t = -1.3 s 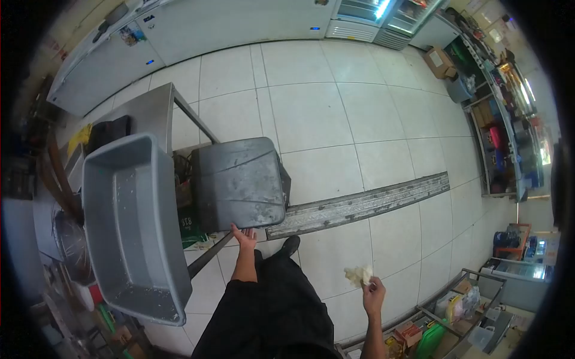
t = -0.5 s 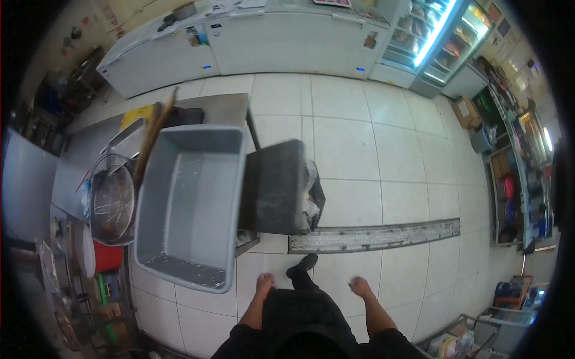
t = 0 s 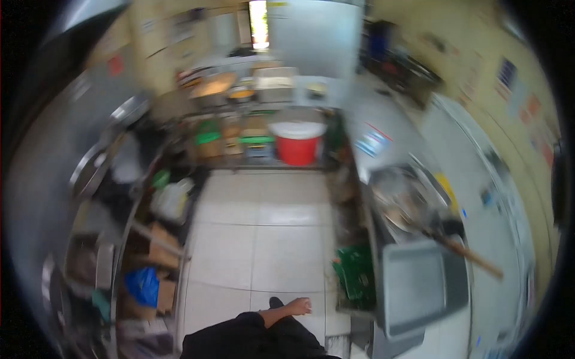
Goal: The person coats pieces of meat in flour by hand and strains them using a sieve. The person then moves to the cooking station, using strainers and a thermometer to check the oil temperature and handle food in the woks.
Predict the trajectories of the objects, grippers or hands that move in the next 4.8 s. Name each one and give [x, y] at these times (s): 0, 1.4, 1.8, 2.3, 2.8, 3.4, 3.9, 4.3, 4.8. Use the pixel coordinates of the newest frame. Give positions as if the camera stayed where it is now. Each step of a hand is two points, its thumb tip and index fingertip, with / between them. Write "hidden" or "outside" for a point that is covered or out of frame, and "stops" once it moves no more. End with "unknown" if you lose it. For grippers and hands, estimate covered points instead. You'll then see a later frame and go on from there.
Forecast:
long-handled mesh strainer: hidden [72, 252] [61, 244] [59, 207] [77, 136] [88, 148] [81, 163] [76, 169] [78, 149]
dial probe thermometer: hidden [100, 161] [100, 161] [100, 161] [100, 161] [99, 162] [90, 162] [90, 170] [88, 174]
left hand: [312, 311]/[309, 308] [188, 319]/[190, 320] [146, 302]/[146, 301] [140, 256]/[141, 256] [110, 190]/[109, 191] [100, 157]/[95, 154] [90, 156]/[83, 153] [91, 162]/[83, 163] [90, 165]/[82, 167]
right hand: [337, 358]/outside [94, 246]/[96, 242] [82, 235]/[80, 236] [91, 190]/[85, 192] [103, 131]/[97, 130] [106, 135]/[105, 138] [98, 148]/[95, 152] [100, 150]/[97, 155] [99, 137]/[97, 139]

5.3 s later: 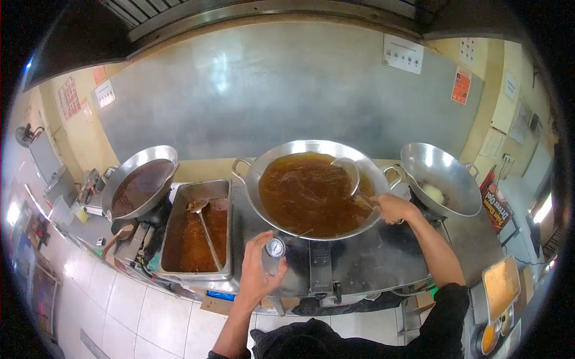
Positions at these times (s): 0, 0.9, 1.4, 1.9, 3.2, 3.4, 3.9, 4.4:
long-handled mesh strainer: [342, 178] [290, 178] [344, 179] [364, 176] [341, 175] [364, 166] [369, 173] [360, 166]
dial probe thermometer: [275, 248] [271, 247] [251, 233] [255, 237] [268, 232] [292, 227] [312, 238] [322, 236]
left hand: [281, 260]/[271, 238] [280, 257]/[262, 240] [257, 246]/[247, 223] [267, 245]/[248, 226] [278, 236]/[266, 226] [303, 231]/[290, 223] [323, 244]/[312, 230] [329, 250]/[323, 230]
right hand: [379, 210]/[371, 202] [347, 211]/[342, 203] [402, 223]/[396, 212] [405, 213]/[401, 203] [398, 238]/[394, 224] [406, 234]/[403, 221] [407, 240]/[405, 227] [399, 232]/[398, 219]

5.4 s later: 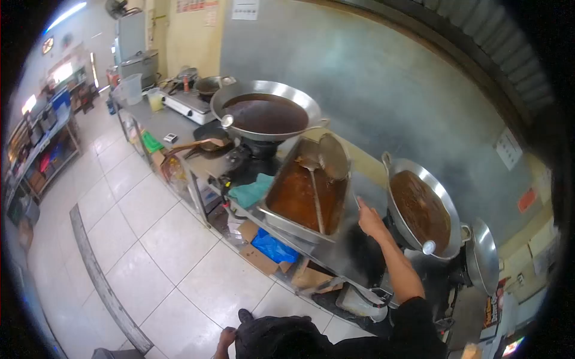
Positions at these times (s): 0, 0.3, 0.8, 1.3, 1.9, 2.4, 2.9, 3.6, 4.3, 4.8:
long-handled mesh strainer: [333, 156] [315, 152] [321, 165] [333, 191] [338, 173] [448, 191] [423, 195] [429, 200] [430, 191] [405, 154]
left hand: [239, 333]/[238, 331] [213, 332]/[211, 335] [231, 321]/[229, 320] [225, 320]/[217, 314] [236, 310]/[236, 306] [230, 310]/[231, 306] [241, 311]/[242, 308] [241, 312]/[243, 309] [240, 313]/[241, 311] [228, 312]/[226, 307]
right hand: [365, 215]/[360, 197] [339, 204]/[335, 194] [341, 221]/[339, 208] [350, 254]/[352, 237] [356, 261]/[359, 240] [445, 239]/[451, 223] [437, 227]/[436, 223] [437, 235]/[436, 235] [440, 243]/[443, 231] [421, 231]/[425, 215]

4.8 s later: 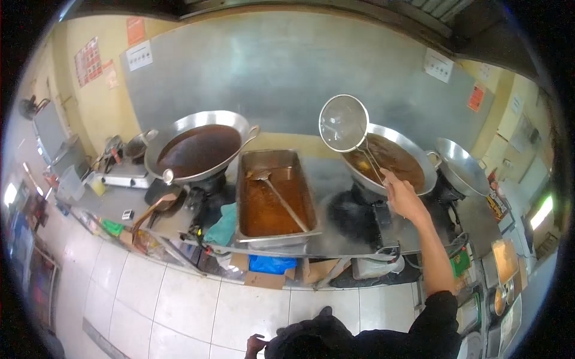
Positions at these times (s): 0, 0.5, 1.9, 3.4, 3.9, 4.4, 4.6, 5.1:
long-handled mesh strainer: [343, 123] [285, 183] [278, 177] stops
small white digital timer: [128, 215] [128, 215] [128, 215] [127, 215] [133, 217] [154, 233] [186, 264] [235, 248]
left hand: [269, 341]/[264, 338] [252, 354]/[248, 351] [121, 240]/[131, 233] [117, 212]/[115, 213] [129, 216]/[120, 205] [138, 238]/[135, 221] [166, 277]/[166, 253] [226, 265]/[218, 244]
right hand: [393, 185]/[389, 170] [300, 217]/[300, 210] [101, 243]/[103, 234] [232, 343]/[234, 348] [180, 346]/[183, 348] outside outside outside

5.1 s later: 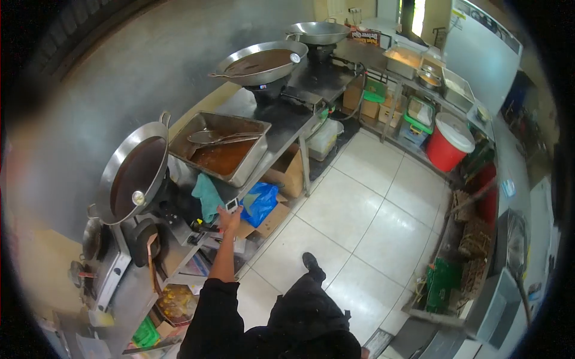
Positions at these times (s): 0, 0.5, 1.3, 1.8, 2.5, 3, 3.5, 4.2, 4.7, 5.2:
small white digital timer: [232, 206] [223, 193] hidden hidden hidden hidden hidden hidden [224, 196] [224, 196]
left hand: [242, 208]/[220, 206] [231, 196]/[212, 192] [303, 224]/[297, 225] [306, 216]/[304, 217] [305, 211]/[300, 214] [305, 209]/[304, 213] [302, 211]/[298, 211] [310, 211]/[303, 213] [340, 229]/[335, 231] [381, 256]/[379, 258]
right hand: [359, 343]/[357, 344] [390, 254]/[389, 257] [361, 179]/[363, 180] [341, 150]/[343, 153] [354, 169]/[357, 171] [349, 171]/[351, 172] [351, 167]/[355, 169] [354, 174]/[357, 174] [359, 171]/[361, 172] [373, 173]/[373, 171]

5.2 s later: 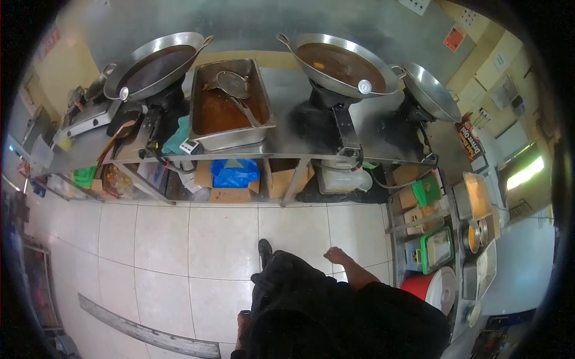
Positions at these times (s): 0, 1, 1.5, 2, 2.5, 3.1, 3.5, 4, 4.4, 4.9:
left hand: [253, 312]/[250, 311] [246, 299]/[244, 296] [245, 300]/[240, 295] [239, 300]/[240, 298] [237, 297]/[240, 296] [247, 302]/[247, 301] [251, 296]/[251, 296] [275, 279]/[274, 279] [337, 267]/[333, 268] [338, 234]/[334, 237]
right hand: [323, 256]/[327, 255] [317, 255]/[321, 257] [304, 251]/[308, 250] [302, 253]/[306, 250] [308, 257]/[312, 258] [310, 258]/[313, 256] [325, 259]/[329, 261] [359, 236]/[360, 238] [368, 192]/[367, 196] [348, 171]/[345, 171]

